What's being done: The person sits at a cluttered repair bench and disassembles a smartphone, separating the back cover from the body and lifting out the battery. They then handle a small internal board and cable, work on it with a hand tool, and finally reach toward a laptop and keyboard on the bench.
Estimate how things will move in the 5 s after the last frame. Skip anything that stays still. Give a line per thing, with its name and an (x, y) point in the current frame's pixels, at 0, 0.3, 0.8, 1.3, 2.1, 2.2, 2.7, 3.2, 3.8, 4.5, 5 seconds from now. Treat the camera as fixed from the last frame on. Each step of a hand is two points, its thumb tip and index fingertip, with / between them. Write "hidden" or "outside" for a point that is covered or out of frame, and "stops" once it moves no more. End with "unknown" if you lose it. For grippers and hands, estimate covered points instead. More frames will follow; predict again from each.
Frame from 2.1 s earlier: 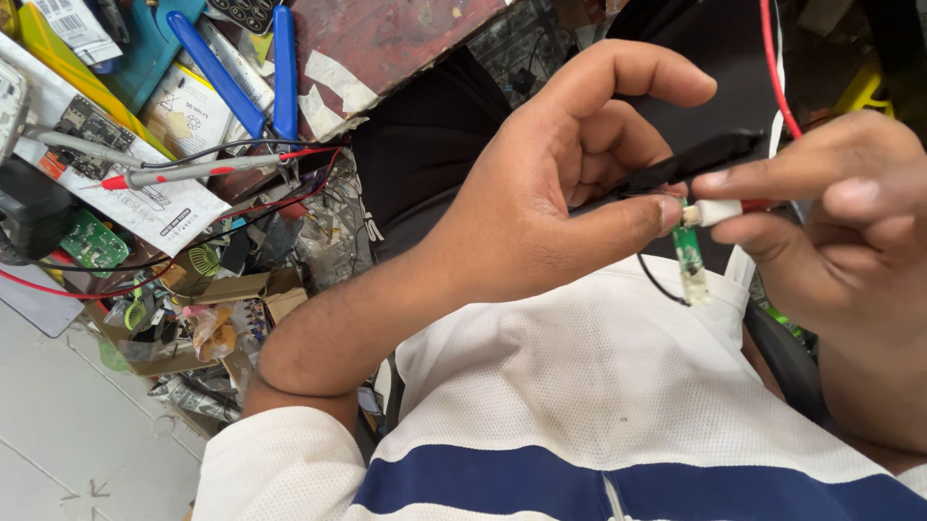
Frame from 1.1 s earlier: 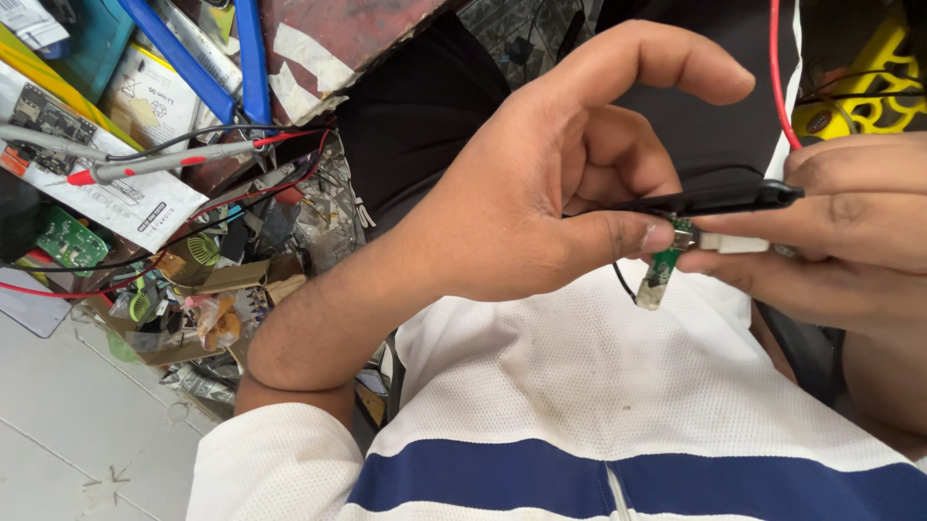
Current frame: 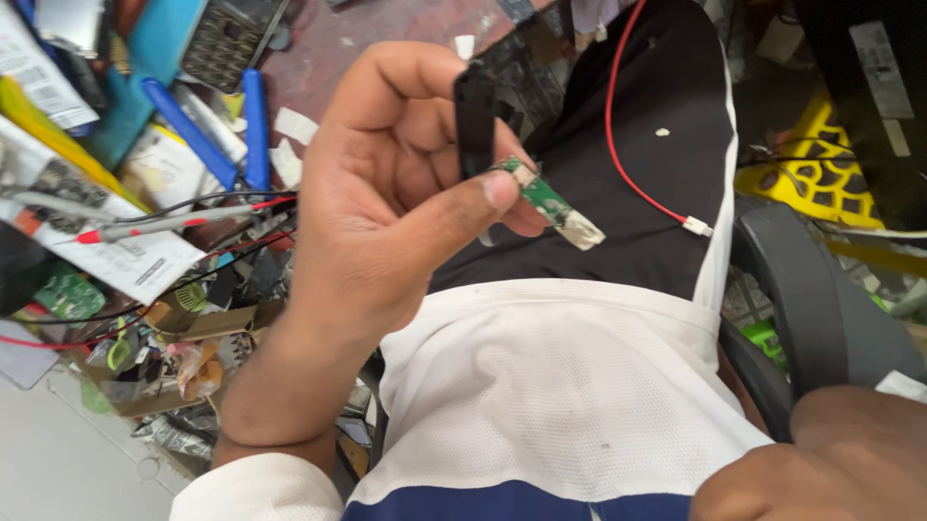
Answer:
black neckband earphones with exposed circuit board: (475, 123) (488, 131) (575, 406) (594, 286) (490, 261) (440, 262) (537, 260) (546, 143) (739, 169) (562, 188) outside
left hand: (498, 177)/(468, 114) (512, 178)/(486, 115) (563, 411)/(572, 317) (537, 344)/(473, 226) (401, 372)/(305, 237) (253, 370)/(122, 234) (423, 443)/(521, 402) (604, 336)/(586, 322) (546, 342)/(559, 312) outside unknown
right hand: outside/(664, 484) (726, 495)/(676, 470) (557, 190)/(494, 180) (526, 224)/(506, 215) (559, 162)/(536, 151) (582, 180)/(566, 154) (638, 281)/(622, 229) (675, 279)/(686, 268) (779, 193)/(816, 132) (862, 185)/(905, 157) outside

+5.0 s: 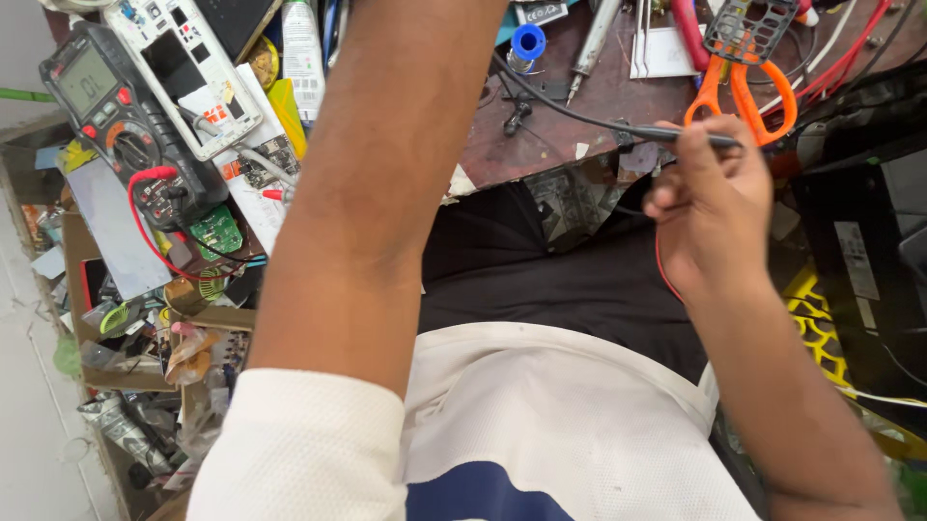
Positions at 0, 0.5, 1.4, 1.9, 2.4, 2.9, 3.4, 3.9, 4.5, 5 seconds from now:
black neckband earphones with exposed circuit board: (608, 124) (627, 142) (540, 128) (544, 134) (541, 133) (536, 144) (507, 143) (507, 141) (534, 140) (540, 136)
right hand: (706, 130)/(710, 135) (629, 147)/(637, 137) (613, 143)/(615, 136) (611, 149)/(612, 133) (607, 147)/(609, 132) (598, 169)/(592, 152) (546, 192)/(549, 164) (567, 181)/(563, 165) (581, 180)/(575, 166) (593, 178)/(586, 171)

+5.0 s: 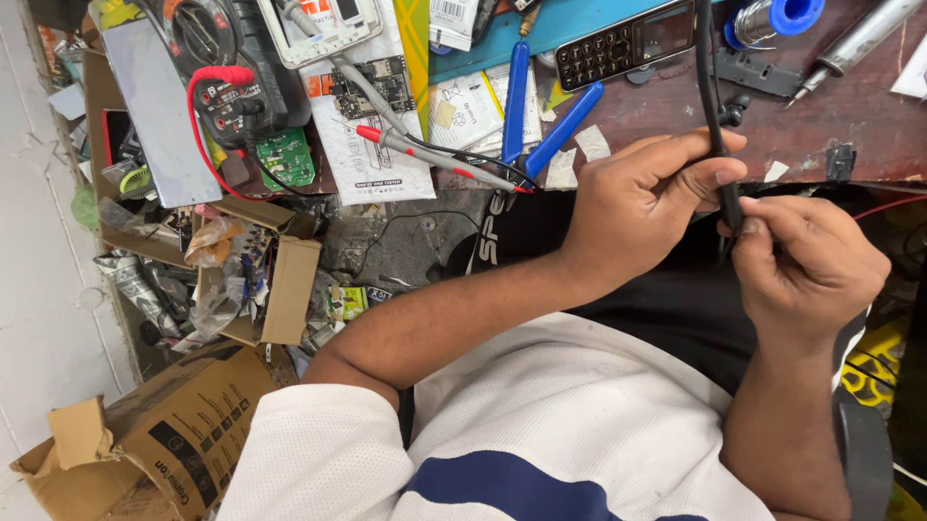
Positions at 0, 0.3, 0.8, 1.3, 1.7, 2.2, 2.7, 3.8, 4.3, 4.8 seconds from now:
black neckband earphones with exposed circuit board: (717, 145) (734, 86) outside (711, 27) (705, 141) (721, 143) (722, 155) (713, 147) (717, 150) (719, 151)
green-handled precision knife: hidden hidden hidden (562, 109) (804, 223) outside (911, 315) (804, 278) stops
left hand: (733, 164)/(731, 143) (732, 165)/(733, 134) (717, 173)/(694, 181) (732, 134)/(731, 123) (694, 113)/(717, 120) (694, 120)/(728, 117) (695, 135)/(720, 133) (712, 158)/(733, 152) (711, 156)/(728, 159) (711, 155)/(726, 160)
right hand: (756, 211)/(754, 202) (700, 170)/(689, 154) (547, 15)/(547, 8) (633, 204)/(636, 220) (916, 211)/outside outside (863, 208)/(837, 187) (746, 206)/(774, 201) (736, 206)/(762, 209) (734, 205)/(758, 209)

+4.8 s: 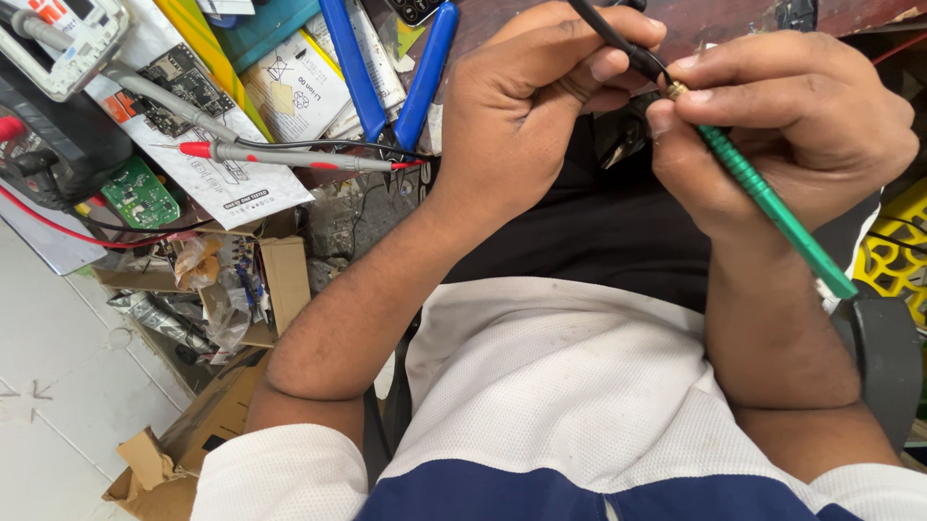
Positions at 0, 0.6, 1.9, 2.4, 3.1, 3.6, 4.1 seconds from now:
black neckband earphones with exposed circuit board: (623, 43) (638, 55) (636, 107) (636, 111) (631, 113) (630, 116) (632, 107)
green-handled precision knife: (756, 185) (809, 150) hidden hidden hidden hidden hidden
left hand: (614, 52)/(635, 53) (614, 55)/(638, 55) (608, 62)/(635, 65) (604, 63)/(633, 67) (598, 69)/(627, 84) (587, 75)/(615, 91) (611, 73)/(594, 114)
right hand: (662, 108)/(689, 107) (676, 107)/(695, 101) (699, 104)/(692, 114) (700, 98)/(684, 114) (700, 78)/(675, 106) (714, 90)/(684, 98) (705, 94)/(670, 88)

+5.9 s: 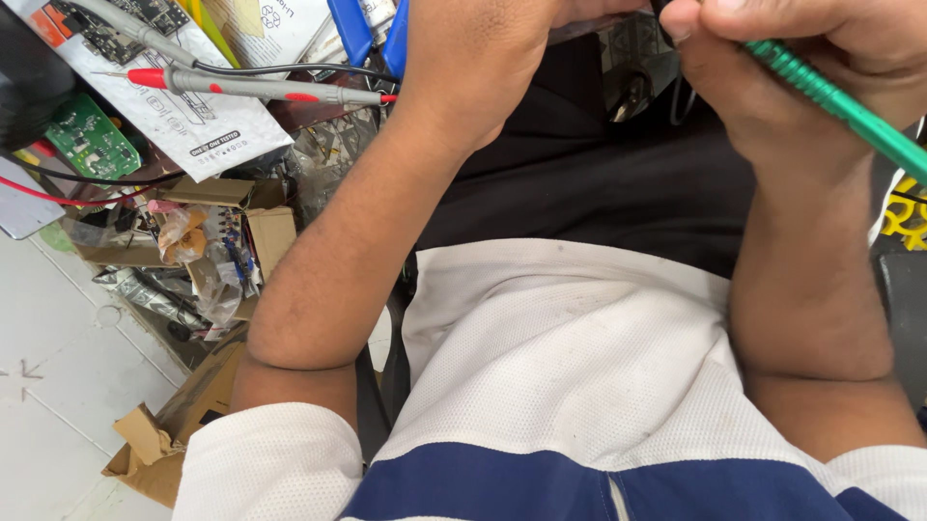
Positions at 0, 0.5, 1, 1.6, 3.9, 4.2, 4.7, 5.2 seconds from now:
black neckband earphones with exposed circuit board: hidden (643, 5) outside outside outside outside hidden hidden
green-handled precision knife: (837, 101) (811, 121) (748, 135) (784, 130) outside stops
right hand: (689, 26)/(704, 26) (675, 31)/(697, 27) outside/(705, 10) outside/(714, 17) outside outside outside outside

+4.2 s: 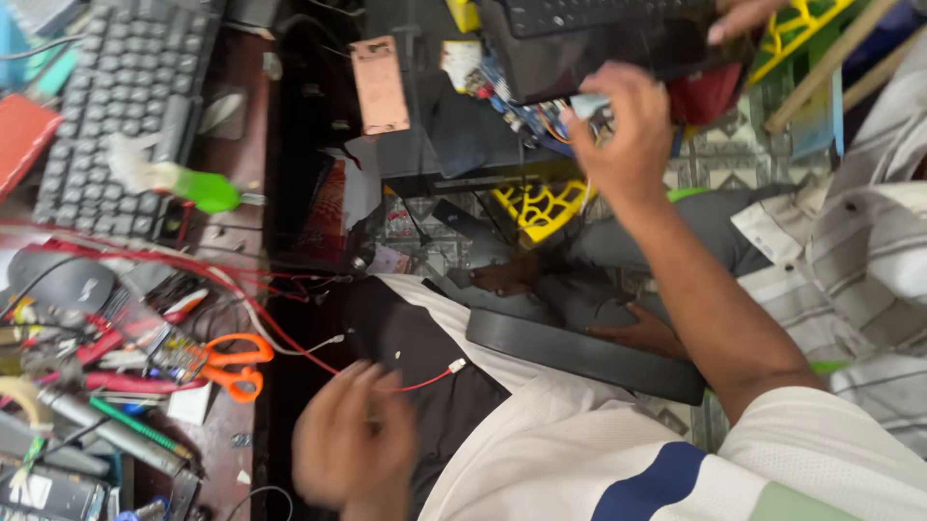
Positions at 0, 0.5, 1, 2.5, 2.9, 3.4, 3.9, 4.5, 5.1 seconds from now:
left hand: (388, 374)/(373, 374) (644, 289)/(629, 265) (641, 288)/(626, 272) (635, 281)/(622, 272) stops
right hand: (553, 113)/(578, 81) (604, 60)/(628, 19) (603, 61)/(631, 13) (615, 70)/(639, 42) (607, 62)/(625, 30) (604, 59)/(620, 28) (604, 58)/(616, 25) (625, 45)/(636, 21) (622, 52)/(634, 24)

